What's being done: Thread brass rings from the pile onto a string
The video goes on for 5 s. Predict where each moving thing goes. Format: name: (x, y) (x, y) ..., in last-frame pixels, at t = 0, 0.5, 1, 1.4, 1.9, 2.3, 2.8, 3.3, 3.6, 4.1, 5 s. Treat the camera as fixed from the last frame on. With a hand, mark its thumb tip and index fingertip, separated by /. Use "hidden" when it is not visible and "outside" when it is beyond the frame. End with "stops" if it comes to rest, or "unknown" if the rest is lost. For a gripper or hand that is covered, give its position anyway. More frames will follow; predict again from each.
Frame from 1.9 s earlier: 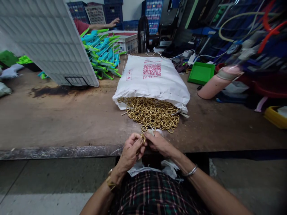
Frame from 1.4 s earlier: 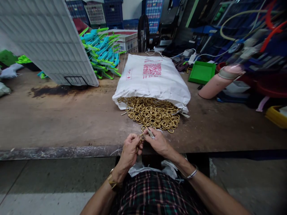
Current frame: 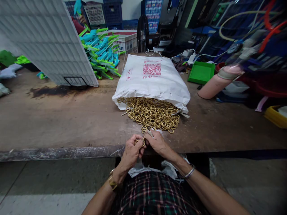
small white-handled blade: (150, 133) (149, 135) (148, 136) (148, 135) (146, 140) (144, 140) (148, 134) (144, 141) (145, 141) (144, 136) (142, 131)
bunch of brass rings: (142, 143) (141, 142) (140, 143) (140, 143) (138, 142) (138, 143) (137, 144) (138, 145) (138, 145) (135, 145) (146, 166)
left hand: (145, 138)/(143, 140) (142, 137)/(140, 140) (142, 136)/(141, 139) (142, 136)/(140, 140) (141, 136)/(138, 139) (140, 136)/(138, 139) (139, 137)/(136, 140) (140, 137)/(138, 137) (140, 137)/(139, 137) (138, 139)/(136, 139) (150, 161)/(149, 163)
right hand: (145, 133)/(147, 140) (143, 134)/(145, 139) (140, 137)/(141, 139) (142, 135)/(142, 140) (148, 141)/(144, 142) (149, 143)/(143, 142) (150, 137)/(148, 134) (148, 142)/(144, 141) (149, 143)/(144, 141) (150, 138)/(146, 136) (146, 132)/(144, 131)

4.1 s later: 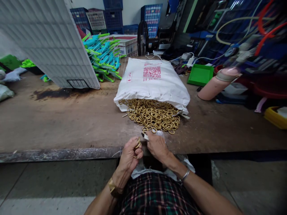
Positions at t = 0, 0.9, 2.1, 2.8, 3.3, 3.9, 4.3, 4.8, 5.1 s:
small white-handled blade: (145, 137) (143, 132) (148, 135) (157, 144) (159, 143) (164, 139) (162, 138) (165, 136) (158, 143)
bunch of brass rings: (137, 146) (147, 167) hidden hidden hidden hidden hidden hidden hidden
brass ring: (145, 130) hidden (148, 135) (152, 149) (154, 148) (160, 144) stops
left hand: (140, 139)/(138, 140) (152, 161)/(151, 164) (153, 156)/(153, 157) (151, 144)/(151, 145) (151, 146)/(151, 147) (156, 142)/(155, 145) (161, 143)/(157, 145) stops
right hand: (151, 139)/(148, 137) (148, 133)/(145, 132) (151, 136)/(145, 133) (153, 143)/(151, 142) (153, 142)/(153, 144) (158, 137)/(159, 143) (156, 138)/(157, 141) (160, 136)/(160, 142) (162, 146)/(157, 146)

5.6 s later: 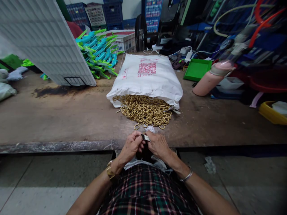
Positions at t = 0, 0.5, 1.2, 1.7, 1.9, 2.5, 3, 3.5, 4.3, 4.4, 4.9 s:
small white-handled blade: (146, 138) (146, 132) (137, 127) (145, 130) (147, 131) (142, 136) (139, 137) (137, 119) (139, 124) (140, 125) (145, 123)
brass ring: (143, 137) (146, 142) (126, 145) hidden hidden hidden hidden hidden hidden hidden hidden
brass ring: (137, 127) (137, 127) (137, 130) (137, 134) (138, 135) (138, 135) (135, 136) (132, 138) hidden hidden hidden
left hand: (144, 135)/(143, 139) (145, 142)/(145, 146) (128, 134)/(127, 140) (138, 135)/(139, 138) (139, 136)/(140, 139) (136, 134)/(137, 139) (135, 135)/(135, 142) (130, 136)/(132, 136) (132, 134)/(131, 138) (133, 134)/(132, 139) (136, 133)/(135, 137)
right hand: (149, 139)/(145, 139) (149, 136)/(147, 133) (139, 129)/(139, 126) (140, 130)/(141, 134) (140, 132)/(142, 137) (143, 137)/(141, 139) (142, 139)/(140, 138) (139, 120)/(140, 117) (144, 125)/(140, 122) stops

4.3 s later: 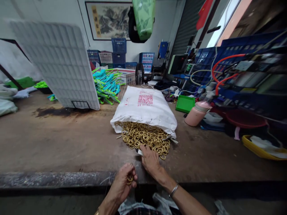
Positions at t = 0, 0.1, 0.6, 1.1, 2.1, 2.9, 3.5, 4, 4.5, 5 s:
small white-handled blade: (139, 152) (140, 153) (146, 151) (146, 156) (146, 166) (141, 151) (145, 149) (148, 152) (147, 151) (145, 153)
bunch of brass rings: (130, 178) (131, 179) hidden hidden hidden (133, 178) (132, 170) hidden hidden hidden
brass ring: hidden hidden (143, 154) (147, 163) (142, 163) (137, 168) hidden hidden hidden hidden
brass ring: hidden hidden hidden hidden hidden hidden (141, 151) (141, 152) (140, 155) (138, 158)
left hand: (134, 163)/(133, 169) (135, 164)/(133, 170) (138, 163)/(137, 167) (147, 165)/(149, 166) (142, 160)/(141, 165) (137, 164)/(137, 167) (136, 158)/(135, 163) (139, 151)/(138, 149) (140, 151)/(140, 155) (138, 157)/(138, 162)

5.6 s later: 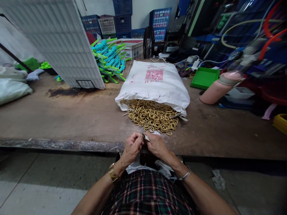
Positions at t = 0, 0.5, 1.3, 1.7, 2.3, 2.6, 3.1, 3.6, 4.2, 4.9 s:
small white-handled blade: (147, 138) (144, 135) (151, 132) (149, 135) (144, 139) (142, 140) (140, 123) (145, 126) (145, 133) (145, 132)
brass ring: (143, 137) (135, 139) hidden hidden hidden hidden hidden hidden hidden hidden
brass ring: hidden hidden (144, 140) (142, 138) (140, 138) (138, 139) (134, 141) hidden hidden hidden
brass ring: hidden hidden hidden hidden hidden hidden hidden (142, 126) (137, 138) (137, 137)
left hand: (143, 136)/(142, 141) (134, 134)/(135, 138) (143, 142)/(145, 139) (142, 138)/(142, 142) (140, 135)/(139, 141) (138, 137)/(138, 144) (134, 138)/(135, 140) (133, 135)/(132, 137) (137, 137)/(139, 140) (136, 136)/(138, 140)
right hand: (149, 141)/(144, 140) (144, 137)/(144, 133) (144, 135)/(144, 136) (143, 136)/(146, 141) (146, 141)/(143, 142) (146, 143)/(143, 140) (142, 124)/(142, 123) (142, 126)/(142, 129) (139, 132)/(141, 139) (139, 132)/(140, 138)

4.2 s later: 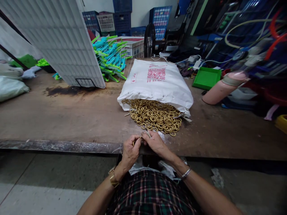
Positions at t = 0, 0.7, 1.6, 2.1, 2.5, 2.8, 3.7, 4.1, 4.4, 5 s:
small white-handled blade: (149, 134) (149, 133) (145, 139) (144, 140) (144, 127) (142, 125) (150, 129) (151, 131) (150, 132) (148, 136)
brass ring: (141, 139) (142, 139) (141, 139) (140, 140) (135, 139) (136, 139) hidden hidden hidden hidden
brass ring: hidden hidden hidden hidden hidden hidden (143, 132) (142, 137) (142, 139) (140, 138)
left hand: (142, 138)/(143, 141) (141, 137)/(142, 142) (142, 139)/(141, 144) (141, 140)/(141, 146) (135, 137)/(136, 142) (136, 137)/(136, 140) (136, 135)/(136, 138) (140, 136)/(141, 136) (141, 136)/(141, 139) (140, 135)/(139, 140)
right hand: (143, 133)/(145, 141) (144, 133)/(144, 139) (148, 143)/(144, 140) (146, 143)/(142, 142) (145, 130)/(145, 128) (142, 127)/(144, 125) (143, 131)/(145, 134) (143, 134)/(145, 136) (142, 137)/(144, 138) (142, 135)/(140, 138)

